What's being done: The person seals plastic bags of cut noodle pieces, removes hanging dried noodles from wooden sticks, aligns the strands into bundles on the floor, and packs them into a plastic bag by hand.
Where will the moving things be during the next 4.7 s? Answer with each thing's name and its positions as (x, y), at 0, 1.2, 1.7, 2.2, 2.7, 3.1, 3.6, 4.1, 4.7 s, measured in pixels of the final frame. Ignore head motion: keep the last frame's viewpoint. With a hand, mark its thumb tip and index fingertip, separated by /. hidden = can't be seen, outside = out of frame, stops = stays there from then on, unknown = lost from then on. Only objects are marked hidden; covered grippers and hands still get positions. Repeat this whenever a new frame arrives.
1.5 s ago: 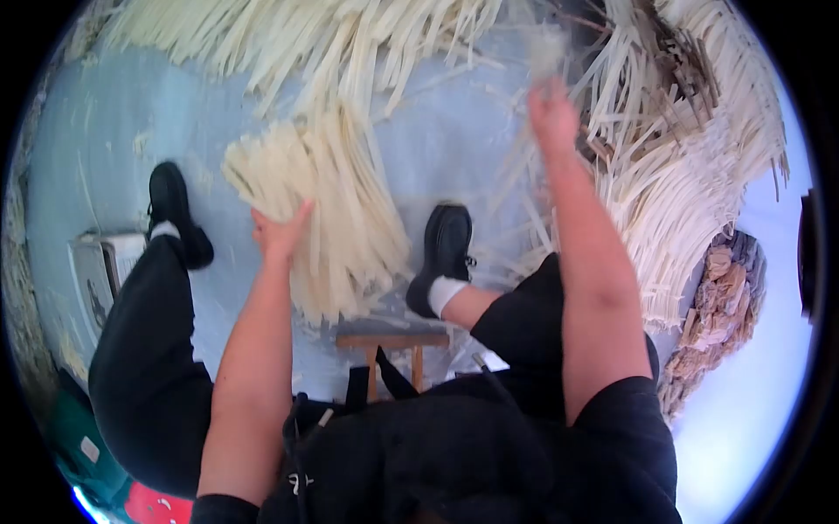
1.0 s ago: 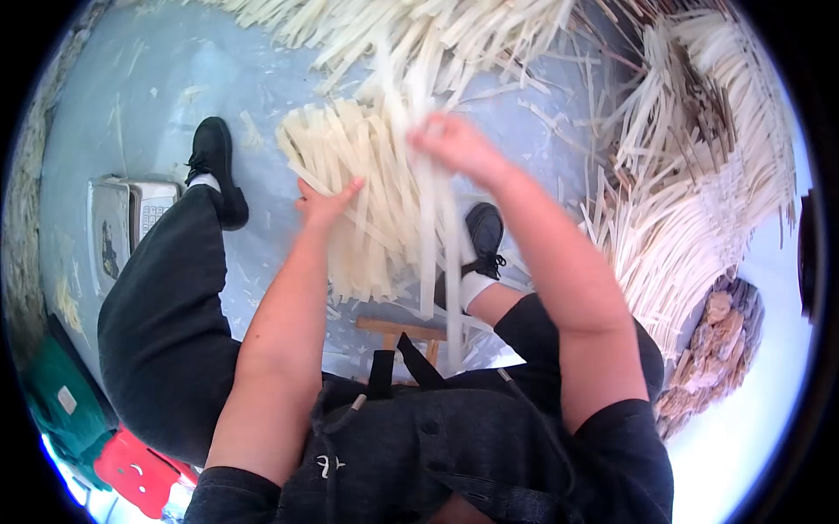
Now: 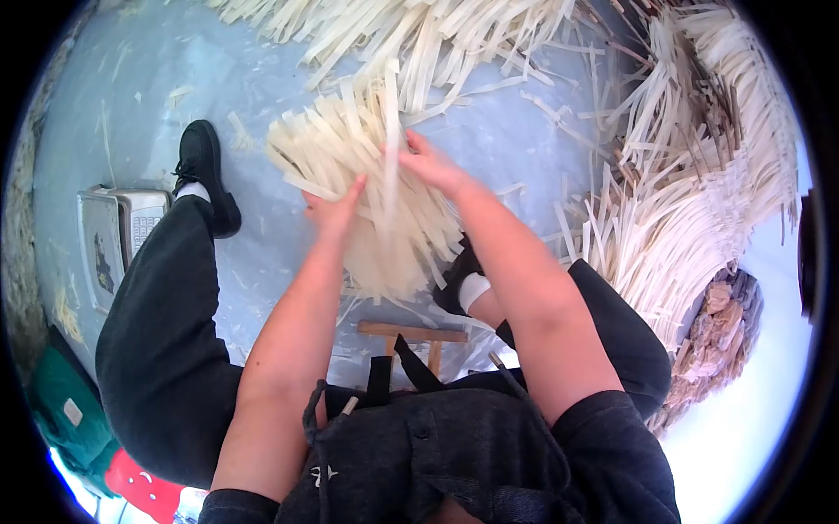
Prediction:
large bundle of dried flat noodles: (370, 183) (378, 175) (375, 182) (435, 269) stops
clear plastic zip bag: hidden hidden hidden (597, 483) (539, 365) (574, 421) (634, 419) (564, 282) (549, 297)
stack of clear plastic bags: hidden hidden hidden (572, 432) (572, 432) (572, 432) (572, 432) (549, 387) (564, 403)
left hand: (365, 179)/(303, 183) (375, 171)/(319, 172) (328, 186)/(291, 188) (363, 195)/(348, 167) (661, 314)/(673, 286) (637, 405)/(649, 391) (671, 329)/(669, 314) (543, 232)/(549, 210) (556, 265)/(557, 229)
right hand: (387, 151)/(408, 134) (401, 152)/(422, 122) (608, 209)/(605, 180) (657, 436)/(671, 406) (533, 381)/(529, 383) (620, 429)/(615, 428) (601, 427)/(608, 416) (506, 379)/(511, 369) (500, 385)/(510, 371)

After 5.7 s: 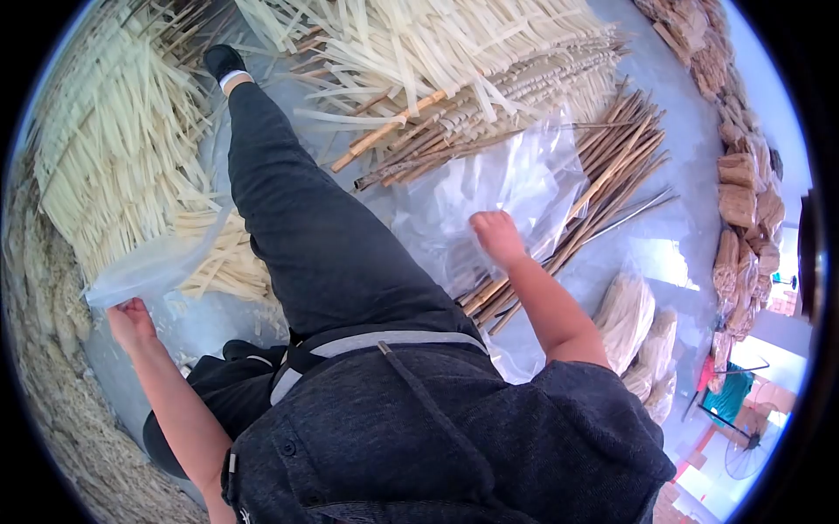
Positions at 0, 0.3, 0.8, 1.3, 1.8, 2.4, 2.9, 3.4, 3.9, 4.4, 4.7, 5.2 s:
clear plastic zip bag: (157, 265) (157, 266) (169, 271) (156, 327) (117, 334) (140, 276) (158, 292) (166, 315) (176, 314) (161, 309) stops
stack of clear plastic bags: (496, 199) (498, 191) (197, 317) stops
left hand: (110, 295)/(112, 285) (109, 299)/(112, 288) (119, 302)/(120, 290) (95, 315)/(96, 299) (103, 354)/(110, 346) (83, 331)/(86, 330) (161, 270)/(164, 254) (162, 269)/(171, 267) (185, 276)/(188, 273) (162, 262)/(169, 254) (155, 263)/(167, 263) (157, 272)/(166, 270)
right hand: (481, 227)/(479, 221) (445, 214)/(440, 208) (425, 241)/(420, 224) (213, 351)/(161, 276) (127, 299)/(130, 298) (170, 173)/(173, 172) (178, 217)/(182, 217) (167, 275)/(173, 273) (176, 240)/(182, 243) (170, 259)/(175, 250) (165, 269)/(175, 261) (162, 274)/(169, 268)

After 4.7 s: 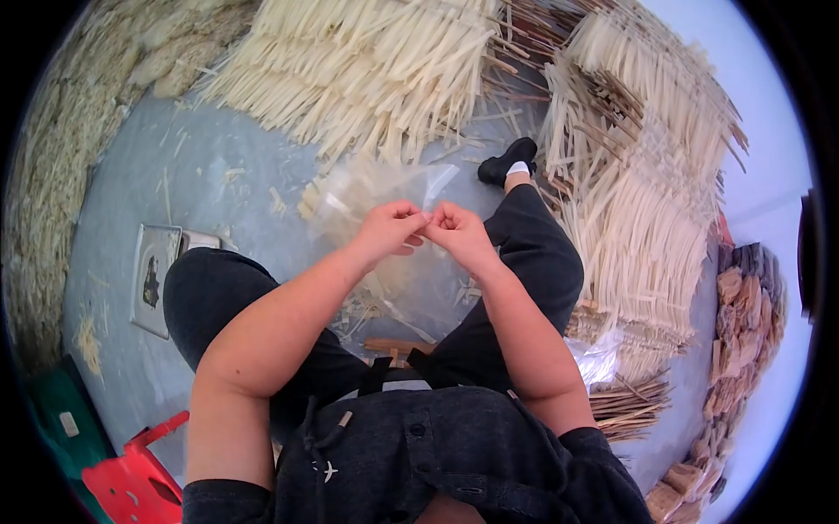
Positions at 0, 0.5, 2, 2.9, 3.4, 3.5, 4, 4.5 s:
clear plastic zip bag: (391, 246) (390, 244) (400, 236) (373, 228) (375, 219) (376, 214) (380, 207) (380, 205)
left hand: (428, 213)/(425, 222) (416, 217)/(416, 223) (390, 190)/(392, 178) (360, 168)/(357, 173) (367, 162)/(360, 160) (374, 176)/(364, 174) (365, 176)/(363, 184) (372, 196)/(361, 201)
right hand: (423, 225)/(433, 231) (421, 226)/(429, 230) (467, 190)/(470, 196) (425, 236)/(411, 226) (387, 255)/(374, 243) (400, 233)/(387, 221) (399, 252)/(391, 245) (403, 249)/(403, 246)

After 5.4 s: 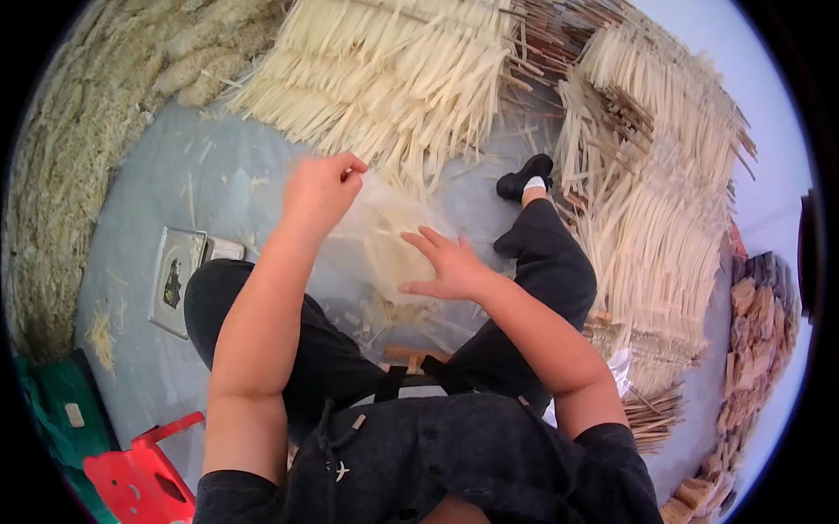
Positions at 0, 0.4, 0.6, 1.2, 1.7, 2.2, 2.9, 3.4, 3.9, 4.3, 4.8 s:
large bundle of dried flat noodles: (396, 246) (396, 246) (396, 246) (396, 246) (396, 246) (396, 246) (400, 199) (401, 209) (404, 239) stops
clear plastic zip bag: (378, 229) (390, 229) (330, 206) (303, 188) (268, 213) (279, 211) stops
small bundle of dried flat noodles: hidden hidden hidden hidden hidden hidden hidden hidden (456, 209) (444, 177) (469, 167)
left hand: (362, 173)/(370, 162) (361, 183)/(373, 172) (287, 134)/(294, 124) (234, 174)/(241, 163) (301, 225)/(308, 222) (330, 231)/(333, 227) (409, 237)/(392, 236) (411, 233)/(404, 238) (435, 229)/(422, 221) (447, 167)/(449, 170) (479, 168)/(474, 153)
right hand: (409, 279)/(407, 243) (428, 250)/(449, 208) (395, 218)/(412, 161) (317, 211)/(317, 170) (383, 249)/(377, 232) (408, 212)/(431, 183) (424, 230)/(438, 214) (424, 226)/(434, 215) (452, 213)/(452, 212) (441, 186)/(444, 173) (461, 177)/(474, 151)

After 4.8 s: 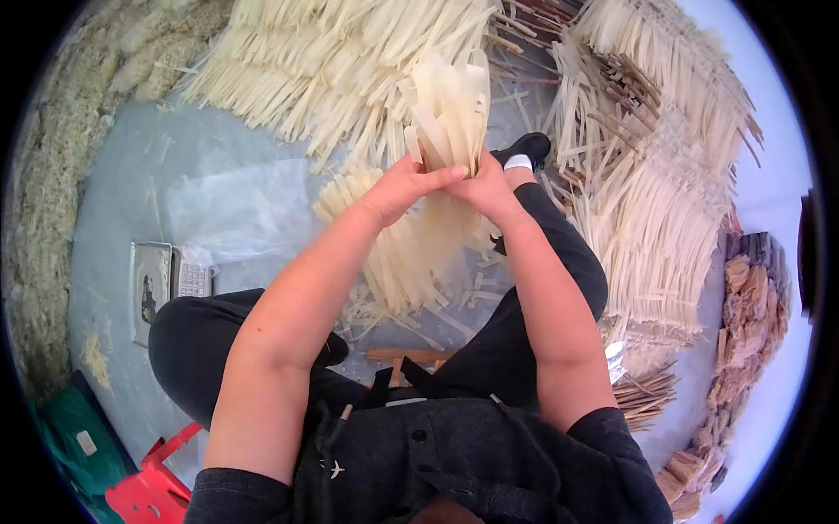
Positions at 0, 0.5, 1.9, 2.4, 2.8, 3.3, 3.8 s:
small bundle of dried flat noodles: (448, 164) (448, 229) (463, 287) (448, 271) (449, 264) (450, 244) (409, 215)
left hand: (460, 172)/(454, 144) (478, 198)/(482, 170) (481, 236)/(497, 235) (445, 209)/(467, 212) (449, 210)/(462, 205) (467, 214)/(470, 188) (415, 171)/(424, 156)
right hand: (437, 179)/(455, 139) (444, 238)/(419, 197) (473, 132)/(481, 122) (488, 222)/(477, 218) (464, 182)/(481, 160) (448, 165)/(469, 146) (415, 231)/(451, 160)

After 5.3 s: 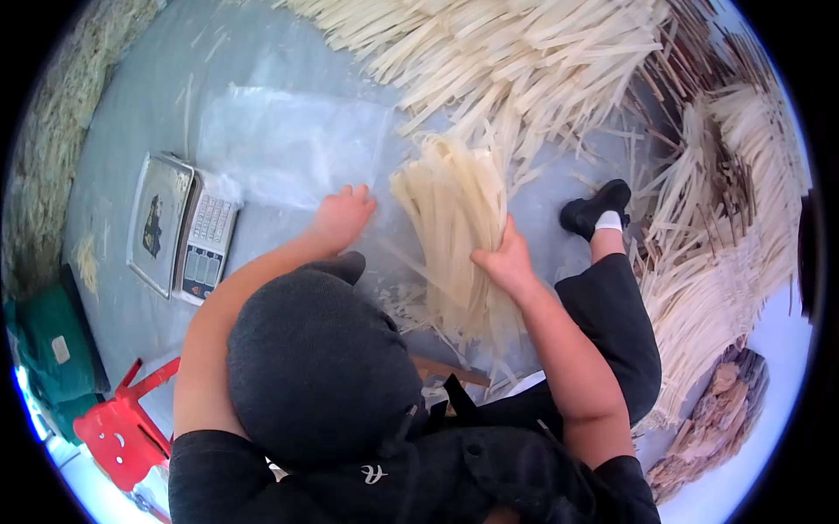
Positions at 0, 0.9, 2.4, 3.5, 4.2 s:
large bundle of dried flat noodles: (443, 249) (443, 249) (443, 249) (452, 231) (455, 222)
clear plastic zip bag: (295, 148) (267, 124) (284, 131) (296, 143) (296, 144)
small bundle of dried flat noodles: (475, 236) (371, 219) (329, 196) (322, 228) (322, 228)
left hand: (363, 219)/(367, 207) (268, 176)/(270, 160) (289, 209)/(290, 185) (312, 222)/(317, 203) (312, 224)/(317, 204)
right hand: (476, 250)/(490, 214) (372, 243)/(375, 207) (327, 214)/(337, 189) (428, 243)/(477, 197) (445, 247)/(475, 188)

